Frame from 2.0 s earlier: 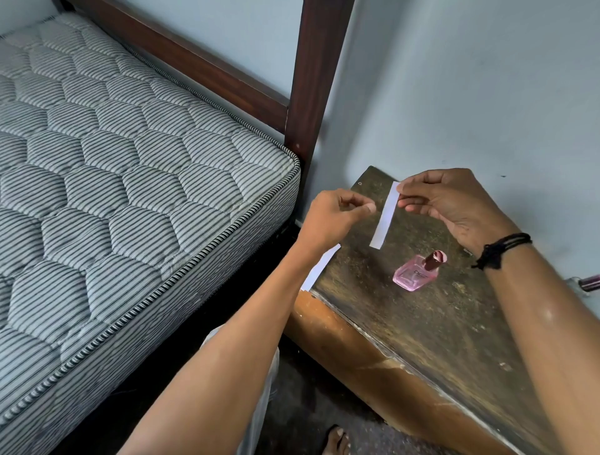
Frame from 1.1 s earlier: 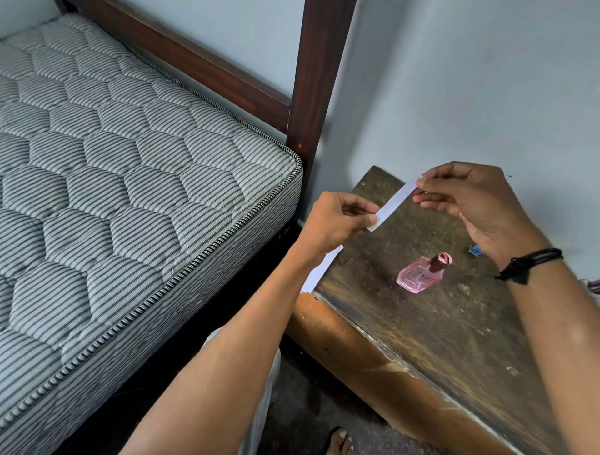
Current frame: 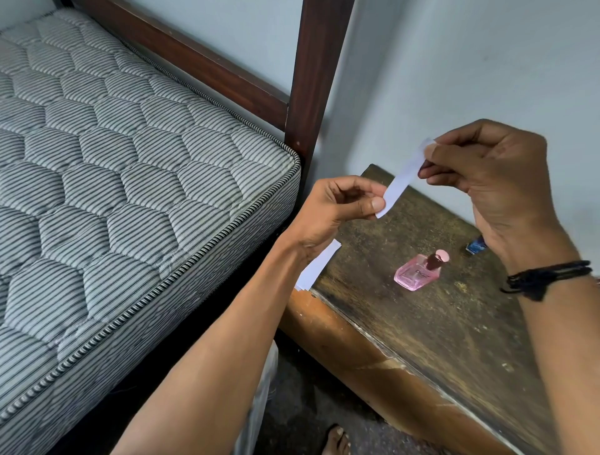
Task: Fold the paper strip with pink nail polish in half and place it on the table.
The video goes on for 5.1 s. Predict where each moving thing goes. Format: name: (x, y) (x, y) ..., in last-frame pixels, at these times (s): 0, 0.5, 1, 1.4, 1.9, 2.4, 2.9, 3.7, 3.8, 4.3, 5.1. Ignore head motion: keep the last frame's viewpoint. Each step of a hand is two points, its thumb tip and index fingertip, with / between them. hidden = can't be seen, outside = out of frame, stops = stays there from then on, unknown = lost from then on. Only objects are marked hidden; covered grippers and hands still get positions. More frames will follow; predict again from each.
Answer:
white paper strip: (404, 178) (396, 185) (395, 187) (396, 187) (401, 183) (399, 191) (395, 187) (385, 220) (385, 219) (384, 214) (382, 211)
left hand: (379, 208)/(387, 195) (379, 211)/(388, 200) (378, 210)/(383, 202) (380, 211)/(389, 200) (380, 210)/(387, 200) (381, 212)/(387, 204) (370, 206)/(369, 197) (367, 232)/(370, 228) (375, 239)/(377, 230) (374, 241)/(372, 228) (377, 246)/(371, 227)
right hand: (425, 149)/(434, 146) (412, 158)/(422, 155) (412, 168)/(419, 166) (412, 169)/(422, 166) (426, 164)/(436, 160) (420, 176)/(431, 170) (423, 170)/(427, 166) (395, 206)/(398, 205) (395, 205)/(397, 205) (394, 203)/(398, 205) (392, 194)/(399, 203)

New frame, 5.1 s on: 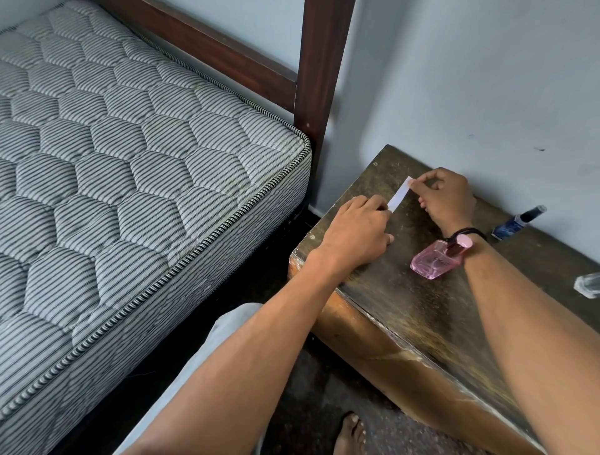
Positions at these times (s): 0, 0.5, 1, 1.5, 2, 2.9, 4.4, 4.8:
pink glass bottle: (439, 259) (439, 259) (439, 259) (434, 259) (434, 251) (442, 167) (426, 162) (426, 162)
left hand: (392, 233)/(387, 212) (392, 233)/(386, 211) (378, 230)/(388, 203) (406, 263)/(409, 242) (408, 258)/(414, 245) (416, 173)/(419, 167) (391, 177)/(408, 166) (391, 178)/(408, 166)
right hand: (410, 176)/(418, 186) (413, 176)/(417, 184) (439, 213)/(431, 206) (443, 288)/(446, 261) (425, 271)/(434, 254) (426, 178)/(439, 170) (419, 177)/(427, 171) (420, 177)/(427, 170)

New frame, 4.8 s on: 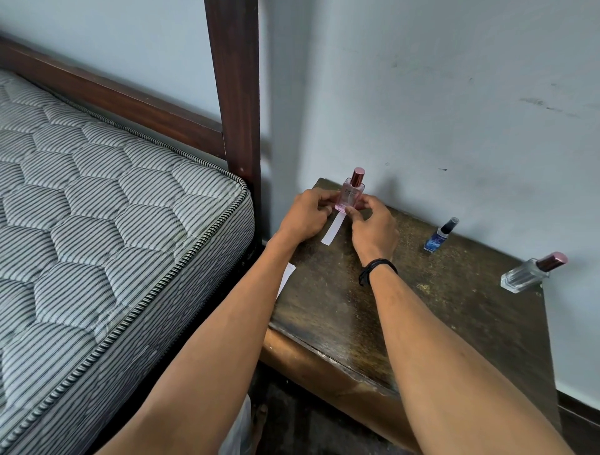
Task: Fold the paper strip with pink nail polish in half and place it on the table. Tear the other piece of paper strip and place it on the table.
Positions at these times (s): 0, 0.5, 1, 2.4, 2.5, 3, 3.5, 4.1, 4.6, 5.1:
folded stack of white paper strips: (285, 278) (285, 278) (285, 278) (285, 278) (285, 278) (285, 278) (274, 284) (289, 288) (280, 299) (288, 286)
left hand: (325, 209)/(339, 196) (325, 210)/(337, 197) (298, 222)/(306, 208) (286, 351)/(295, 322) (278, 338)/(286, 309) (277, 335)/(262, 299) (266, 317)/(254, 301) (279, 309)/(271, 304) (266, 308)/(276, 301) (268, 315)/(290, 287)
right hand: (350, 205)/(356, 198) (348, 205)/(360, 193) (354, 242)/(367, 222) (334, 353)/(335, 329) (330, 358)/(331, 332) (309, 337)/(311, 320) (297, 335)/(300, 317) (280, 320)/(269, 285) (290, 294)/(290, 292) (309, 293)/(312, 290)

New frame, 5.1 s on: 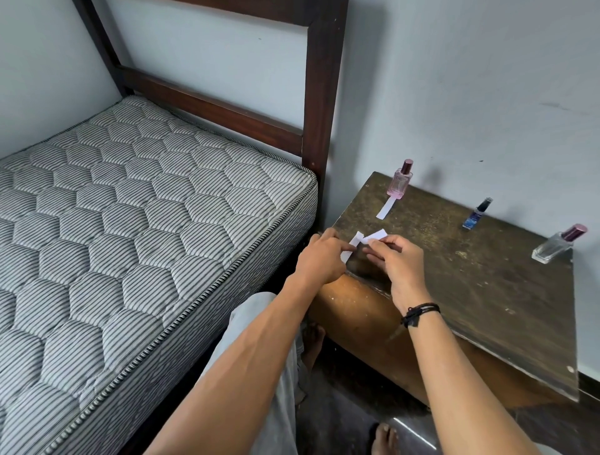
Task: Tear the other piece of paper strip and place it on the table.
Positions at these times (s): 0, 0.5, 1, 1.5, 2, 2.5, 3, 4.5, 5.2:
white paper strip with ragged tip: (374, 236) (383, 233) (384, 233) (385, 236) (389, 239) (388, 244) (384, 231) (400, 225) (450, 211)
folded stack of white paper strips: (352, 246) (354, 244) (352, 243) (358, 243) (348, 245) (347, 245) (356, 244) (364, 245) (351, 250)
left hand: (339, 261)/(354, 244) (341, 261)/(352, 244) (340, 260)/(356, 246) (344, 261)/(357, 247) (352, 259)/(364, 240) (350, 259)/(362, 240) (355, 237)/(356, 225) (371, 234)/(374, 250) (359, 230)/(366, 241)
right hand: (371, 244)/(373, 242) (396, 230)/(394, 233) (398, 232)/(401, 230) (399, 234)/(401, 233) (406, 240)/(409, 237) (407, 246)/(409, 244) (399, 228)/(399, 225) (426, 220)/(426, 218) (473, 211)/(480, 213)

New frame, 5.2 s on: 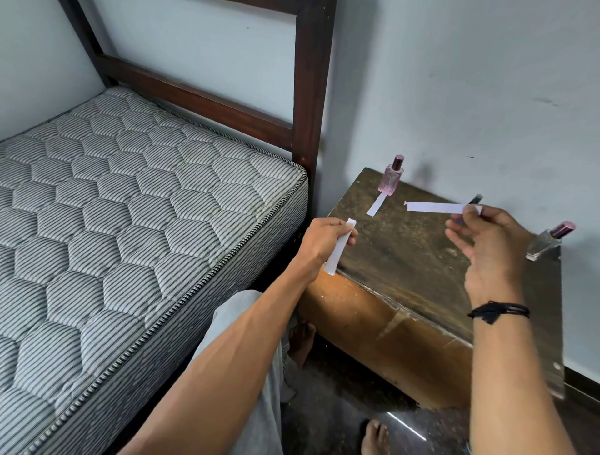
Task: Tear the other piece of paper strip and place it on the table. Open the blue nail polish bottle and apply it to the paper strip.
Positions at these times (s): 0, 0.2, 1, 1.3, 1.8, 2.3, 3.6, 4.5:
white paper strip with ragged tip: (441, 207) (428, 209) (402, 255) (398, 263) (400, 263) stops
folded stack of white paper strips: (339, 247) (337, 247) (339, 244) (336, 246) (339, 244) (332, 258) (340, 244) (340, 244)
left hand: (348, 226)/(355, 238) (346, 226)/(353, 236) (346, 227)/(345, 220) (341, 229)/(343, 221) (341, 231)/(345, 227) (347, 225)/(350, 225) (399, 264)/(407, 249) (391, 253)/(400, 241)
right hand: (464, 208)/(470, 210) (451, 210)/(454, 211) (404, 271)/(404, 270) (398, 293)/(397, 274) (401, 278)/(400, 268) (407, 262)/(413, 261) (451, 246)/(453, 243) (450, 214)/(455, 218)

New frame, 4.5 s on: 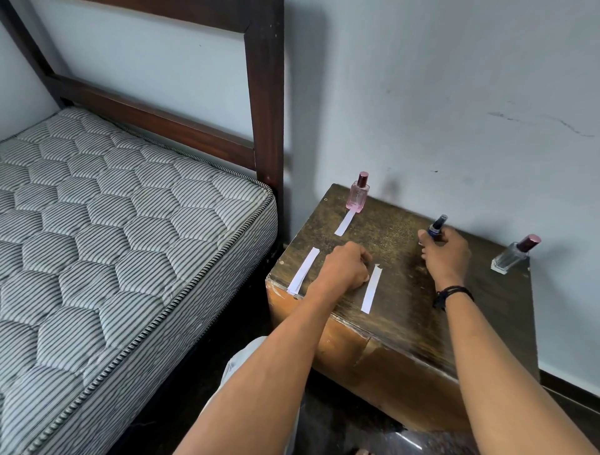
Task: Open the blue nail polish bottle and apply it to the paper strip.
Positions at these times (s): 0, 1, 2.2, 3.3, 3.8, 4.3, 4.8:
small blue bottle with black top: (435, 230) (400, 283) (382, 273) (407, 287) (401, 305) (399, 292) (398, 288)
left hand: (361, 275)/(370, 261) (394, 255)/(399, 248) (364, 249)/(376, 246) (356, 257)/(368, 253) (347, 263)/(363, 258) (362, 295)/(374, 262) (364, 298)/(374, 265)
right hand: (420, 230)/(425, 234) (384, 284)/(386, 279) (370, 274)/(377, 283) (396, 282)/(403, 251) (385, 299)/(387, 272) (394, 281)/(394, 264) (386, 280)/(383, 270)

